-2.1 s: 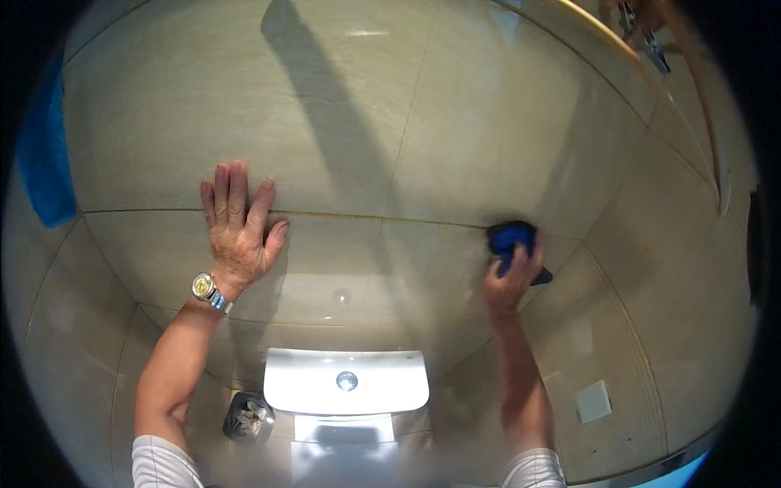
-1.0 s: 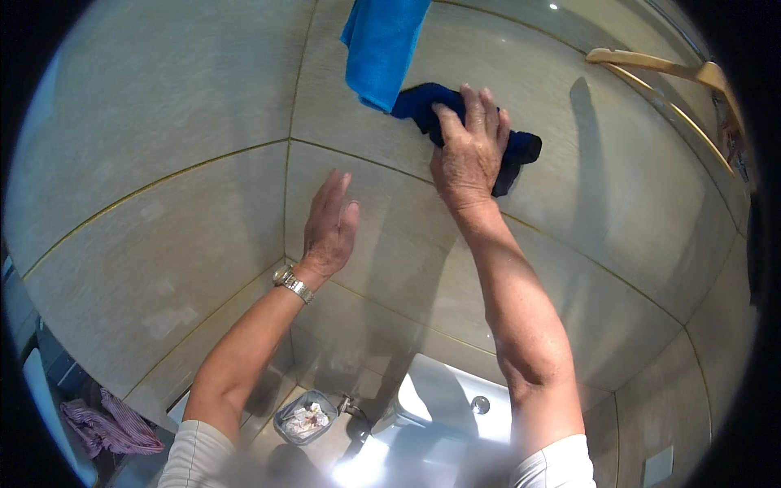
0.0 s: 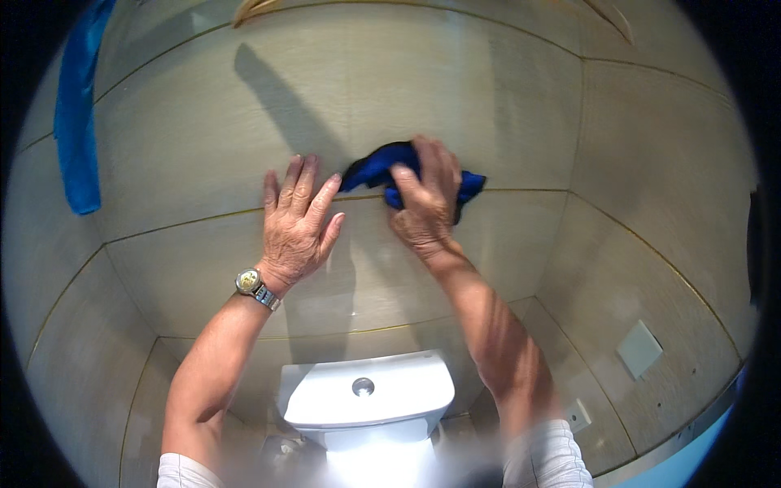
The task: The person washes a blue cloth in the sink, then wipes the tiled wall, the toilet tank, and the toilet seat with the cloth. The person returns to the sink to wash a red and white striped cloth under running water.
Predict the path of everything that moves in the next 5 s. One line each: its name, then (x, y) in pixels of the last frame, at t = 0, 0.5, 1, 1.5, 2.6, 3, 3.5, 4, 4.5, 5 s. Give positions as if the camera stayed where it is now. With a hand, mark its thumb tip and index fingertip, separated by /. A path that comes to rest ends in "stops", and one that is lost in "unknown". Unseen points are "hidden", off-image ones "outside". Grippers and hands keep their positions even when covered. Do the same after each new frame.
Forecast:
dark blue and black cloth: (409, 176) (547, 186) (413, 81) (367, 147) (213, 181) (310, 281) (476, 194) (500, 276) (456, 272) (475, 248)
left hand: (332, 213)/(332, 174) (383, 191)/(396, 148) (428, 190)/(432, 144) (287, 210)/(287, 157) (188, 215)/(160, 193) (309, 314)/(282, 272) (409, 230)/(437, 196) (426, 236)/(459, 212) (452, 238)/(472, 197) (453, 240)/(471, 198)
right hand: (401, 192)/(398, 172) (530, 184)/(549, 173) (373, 100)/(380, 75) (334, 181)/(334, 155) (197, 220)/(183, 192) (312, 317)/(300, 304) (456, 219)/(491, 183) (490, 284)/(513, 265) (449, 277)/(456, 257) (461, 259)/(487, 236)

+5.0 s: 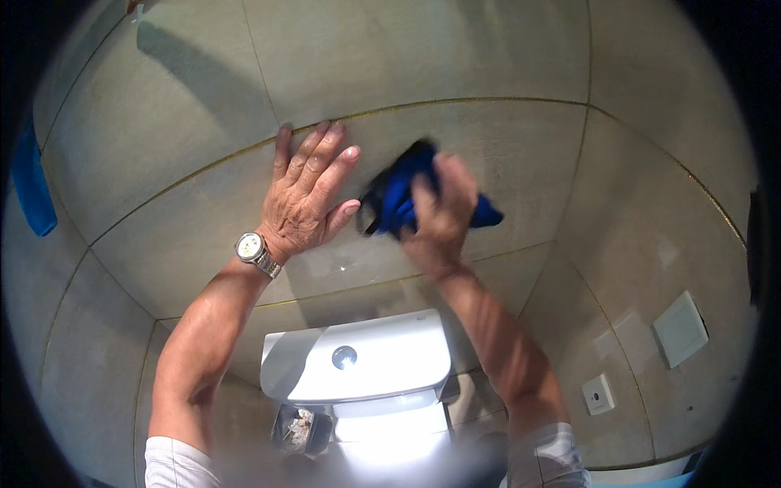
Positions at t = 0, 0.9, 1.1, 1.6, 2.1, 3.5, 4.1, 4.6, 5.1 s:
dark blue and black cloth: (417, 195) (370, 226) (310, 263) (202, 269) (151, 208) (163, 310) (56, 366) (89, 308) (103, 418)
left hand: (360, 200)/(358, 148) (338, 225)/(327, 178) (269, 289)/(254, 262) (182, 294)/(184, 281) (199, 225)/(139, 218) (167, 308)/(157, 298) (70, 400)/(54, 386) (96, 419)/(77, 407) (91, 438)/(76, 425)
right hand: (413, 208)/(419, 180) (309, 236)/(315, 201) (302, 273)/(288, 268) (214, 267)/(187, 260) (163, 209)/(146, 179) (154, 306)/(150, 280) (60, 366)/(50, 342) (88, 316)/(82, 289) (120, 452)/(104, 444)

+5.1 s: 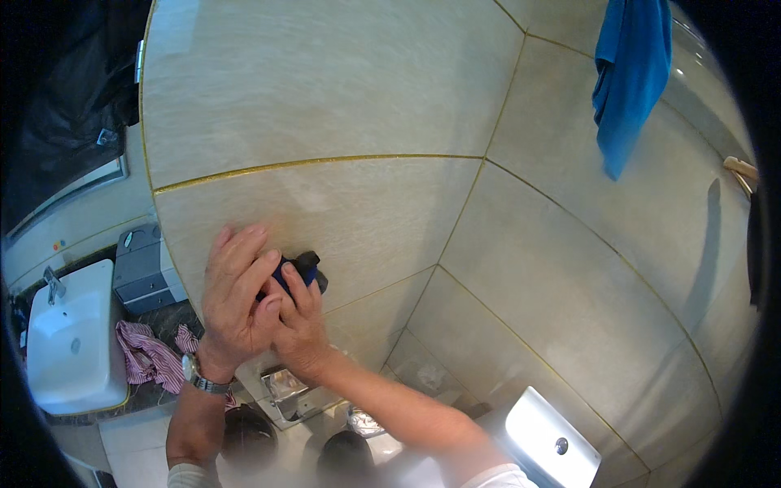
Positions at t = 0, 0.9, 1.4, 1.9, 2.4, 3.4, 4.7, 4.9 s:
dark blue and black cloth: (297, 274) (275, 304) (412, 242) (334, 342) (492, 374) (539, 414) hidden hidden
left hand: (280, 295)/(274, 257) (284, 335)/(273, 275) (294, 304)/(293, 274) (329, 359)/(334, 334) (502, 366)/(499, 349) (544, 405)/(541, 396) unknown
right hand: (263, 317)/(256, 293) (265, 323)/(258, 297) (404, 248)/(435, 231) (335, 338)/(344, 324) (495, 379)/(504, 349) (543, 424)/(557, 409) unknown

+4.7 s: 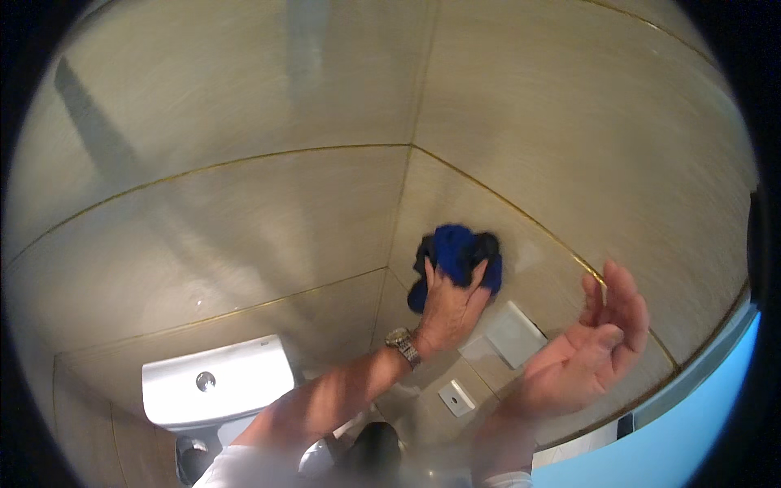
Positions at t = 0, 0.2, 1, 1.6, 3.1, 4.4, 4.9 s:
dark blue and black cloth: (455, 262) (426, 276) (407, 321) (519, 197) (415, 86) (159, 130) (381, 136)
left hand: (486, 289)/(486, 256) (451, 288)/(442, 257) (431, 337)/(416, 314) (552, 267)/(564, 219) (440, 119)/(443, 85) (132, 174)/(135, 132) (107, 183)/(105, 141)
right hand: (614, 333)/(631, 291) (575, 340)/(586, 317) (435, 321)/(440, 292) (539, 350)/(560, 326) (507, 323)/(506, 306) (162, 166)/(151, 126) (361, 138)/(394, 121)

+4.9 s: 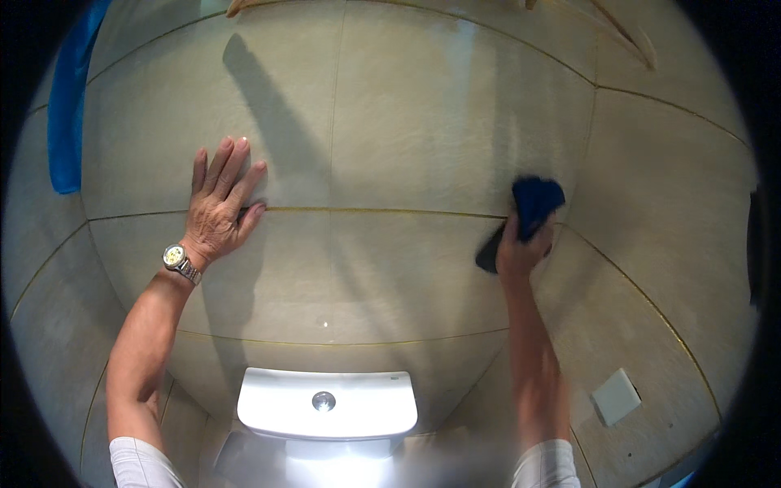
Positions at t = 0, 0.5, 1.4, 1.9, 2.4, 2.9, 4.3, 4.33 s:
dark blue and black cloth: (527, 216) (316, 299) (357, 404) (286, 392) (396, 387) (396, 404) (222, 382) (239, 391)
left hand: (253, 203)/(261, 160) (253, 202)/(261, 161) (291, 298)/(296, 260) (246, 380)/(246, 363) (376, 421)/(374, 381) (405, 430)/(404, 390) (233, 393)/(210, 369) (243, 397)/(224, 373)
right hand: (510, 215)/(540, 204) (313, 314)/(312, 310) (371, 408)/(361, 389) (253, 410)/(250, 385) (375, 393)/(376, 378) (399, 409)/(397, 402) (285, 402)/(283, 380) (283, 405)/(280, 383)

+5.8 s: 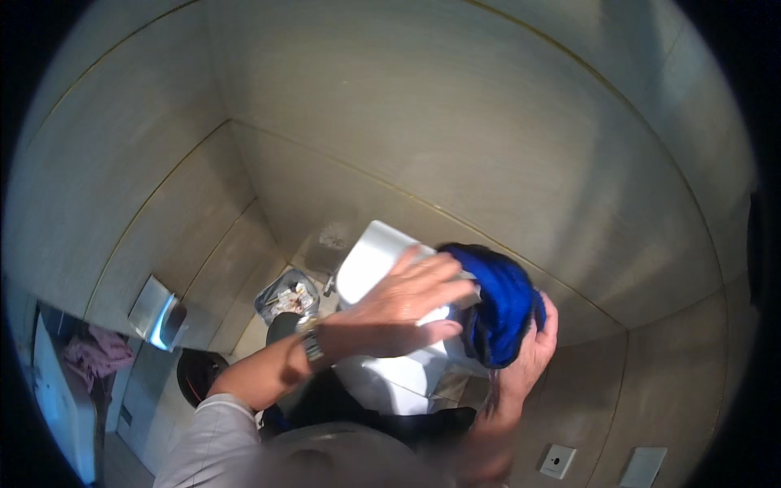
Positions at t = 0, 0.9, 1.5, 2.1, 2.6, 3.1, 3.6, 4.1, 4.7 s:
dark blue and black cloth: (494, 301) (470, 305) (357, 425) (322, 450) (397, 398) (314, 485) (334, 375) (402, 383) (416, 385)
left hand: (445, 335)/(469, 284) (423, 319)/(428, 273) (412, 360)/(425, 325) (307, 445)/(305, 422) (348, 411)/(353, 389) (348, 411)/(355, 389) (282, 405)/(276, 385) (347, 397)/(352, 376) (344, 397)/(350, 381)
right hand: (524, 310)/(529, 293) (451, 336)/(468, 312) (358, 435)/(363, 421) (299, 456)/(300, 443) (392, 395)/(406, 382) (300, 486)/(305, 474) (324, 375)/(334, 359) (400, 372)/(420, 369) (428, 388)/(433, 377)

